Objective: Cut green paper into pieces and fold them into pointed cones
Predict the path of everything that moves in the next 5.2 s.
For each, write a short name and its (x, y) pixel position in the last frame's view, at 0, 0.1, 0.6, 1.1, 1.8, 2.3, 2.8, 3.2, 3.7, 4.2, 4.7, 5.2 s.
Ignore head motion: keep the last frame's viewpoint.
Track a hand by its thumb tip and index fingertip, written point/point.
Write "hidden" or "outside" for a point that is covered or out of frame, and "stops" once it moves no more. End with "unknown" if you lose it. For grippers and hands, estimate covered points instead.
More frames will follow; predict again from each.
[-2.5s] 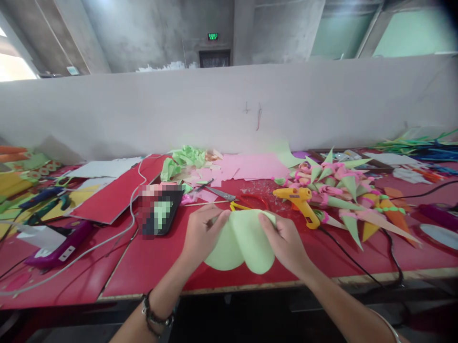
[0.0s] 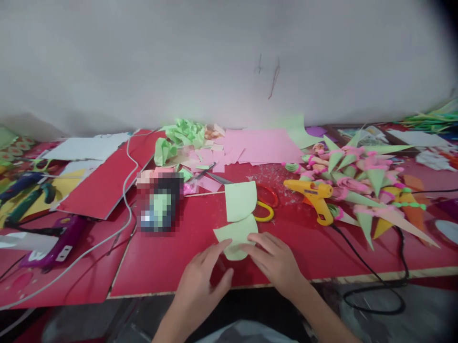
light green quarter-circle paper piece: (237, 237) (240, 242) (239, 245) (251, 242) (249, 237) stops
left hand: (226, 268)/(230, 241) (224, 268)/(231, 244) (223, 253)/(232, 246) (237, 257)/(246, 253) (241, 252)/(243, 251) (237, 245)/(232, 251) (237, 246)/(231, 252) (233, 242)/(224, 253) (231, 239)/(224, 249) (229, 244)/(225, 250) (226, 262)/(246, 253) (210, 266)/(230, 252)
right hand: (252, 249)/(239, 249) (261, 246)/(246, 248) (269, 239)/(258, 233) (273, 259)/(263, 261) (270, 250)/(268, 255) (270, 246)/(273, 250) (273, 244)/(268, 241) (262, 245)/(267, 250) (262, 245)/(266, 251) (262, 245)/(267, 251) (262, 245)/(267, 250) (285, 246)/(280, 246)

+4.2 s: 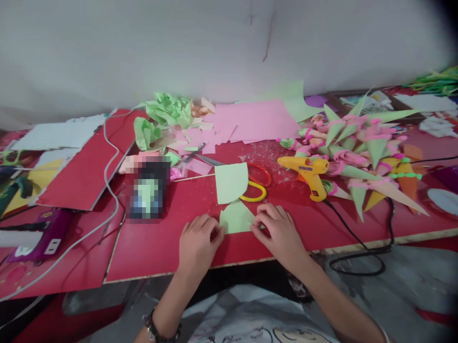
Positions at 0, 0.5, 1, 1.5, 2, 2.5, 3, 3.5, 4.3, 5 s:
light green quarter-circle paper piece: (236, 218) (236, 217) (238, 220) (237, 213) (245, 233) (245, 228) stops
left hand: (220, 226)/(216, 232) (217, 243)/(236, 234) (201, 248)/(221, 234) (233, 239)/(234, 227) (237, 240)/(245, 235) (236, 244)/(233, 241) (230, 237)/(222, 246) (224, 235)/(221, 237) (230, 242)/(226, 248) (224, 237)/(219, 244)
right hand: (253, 225)/(258, 230) (253, 225)/(258, 229) (276, 224)/(271, 225) (255, 225)/(249, 224) (261, 239)/(248, 234) (249, 242)/(246, 239) (245, 228)/(256, 232) (245, 224)/(253, 228) (247, 234)/(254, 238) (247, 223)/(256, 230)

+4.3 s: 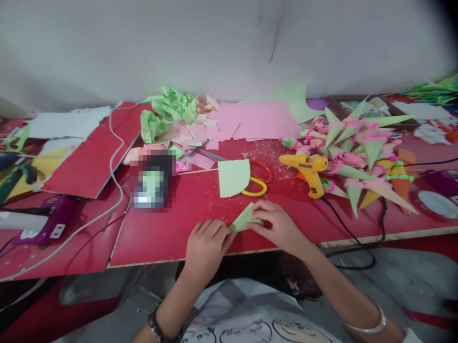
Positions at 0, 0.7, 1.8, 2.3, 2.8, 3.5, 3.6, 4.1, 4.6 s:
yellow hot glue gun: (309, 167) (309, 167) (309, 167) (309, 167) (309, 167) (310, 165) (309, 164) (312, 196) (290, 214)
left hand: (231, 232)/(227, 238) (225, 228)/(220, 235) (223, 232)/(225, 229) (220, 234)/(228, 227) (248, 263)/(253, 223) (256, 260)/(257, 222) (253, 263)/(256, 223) (244, 258)/(251, 219) (243, 258)/(251, 220)
right hand: (248, 225)/(254, 230) (247, 216)/(256, 222) (280, 231)/(260, 225) (252, 225)/(245, 200) (259, 220)/(249, 226) (311, 181)/(317, 172) (312, 178)/(316, 169) (304, 216)/(321, 198) (294, 229)/(300, 212)

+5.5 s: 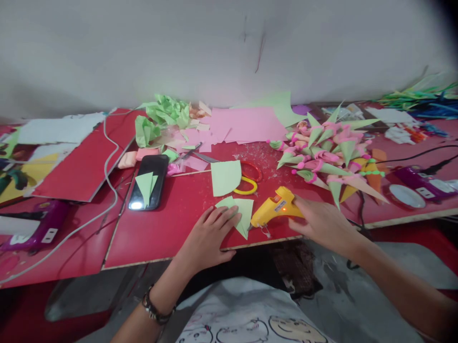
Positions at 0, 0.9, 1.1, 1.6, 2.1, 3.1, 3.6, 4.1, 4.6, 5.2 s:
light green quarter-circle paper piece: (242, 213) (242, 214) (242, 214) (242, 213) (239, 214) (243, 213) (244, 199) (234, 198) (236, 182) (228, 177)
yellow hot glue gun: (279, 206) (284, 190) (284, 187) (288, 185) (302, 172) stops
left hand: (235, 251)/(242, 216) (234, 250)/(243, 215) (234, 250)/(242, 215) (237, 254)/(242, 216) (231, 216)/(225, 199) (225, 207)/(227, 202) (220, 185)/(218, 185) (229, 183)/(228, 182) (205, 172)/(216, 176) (166, 164)/(153, 154)
right hand: (290, 215)/(289, 205) (295, 201)/(294, 194) (295, 198)/(294, 191) (295, 196)/(296, 188) (304, 186)/(305, 176) (318, 198)/(310, 196) (258, 194)/(249, 194) (239, 201)/(226, 196) (233, 186)/(230, 188) (226, 177)/(225, 180)

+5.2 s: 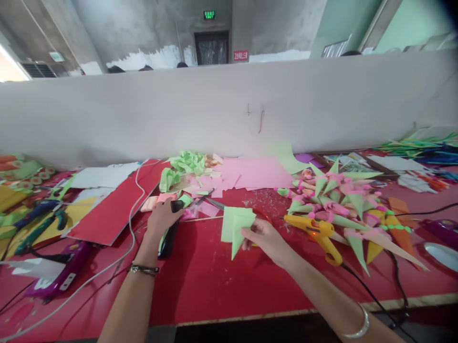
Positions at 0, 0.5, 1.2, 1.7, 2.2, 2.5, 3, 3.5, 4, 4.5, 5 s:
light green quarter-circle paper piece: (240, 230) (243, 205) (237, 218) (237, 220) (236, 223) (236, 222) (234, 227) (233, 229) (235, 231) (237, 235) (236, 235)
left hand: (184, 209)/(174, 200) (204, 202)/(207, 198) (234, 222)/(234, 237) (234, 224)/(234, 237) (232, 223)/(232, 239) (227, 219)/(224, 235) (224, 219)/(218, 233) (220, 214)/(216, 225) (225, 217)/(224, 232) (223, 216)/(222, 220) (216, 211)/(220, 209)
right hand: (239, 229)/(238, 231) (237, 208)/(235, 211) (234, 219)/(238, 226) (237, 217)/(239, 221) (243, 214)/(242, 221) (243, 214)/(244, 216) (236, 220)/(235, 229) (235, 222)/(237, 230) (235, 225)/(233, 231) (235, 227)/(239, 236) (235, 227)/(241, 236)

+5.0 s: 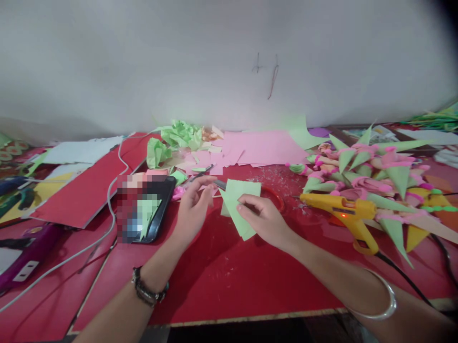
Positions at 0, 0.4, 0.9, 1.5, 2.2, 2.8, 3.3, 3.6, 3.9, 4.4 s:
left hand: (213, 186)/(218, 183) (233, 203)/(228, 209) (210, 184)/(212, 195) (212, 185)/(207, 198) (218, 190)/(212, 198) (234, 205)/(229, 209) (214, 187)/(209, 206) (202, 179)/(206, 199) (211, 184)/(206, 195) (209, 182)/(220, 205)

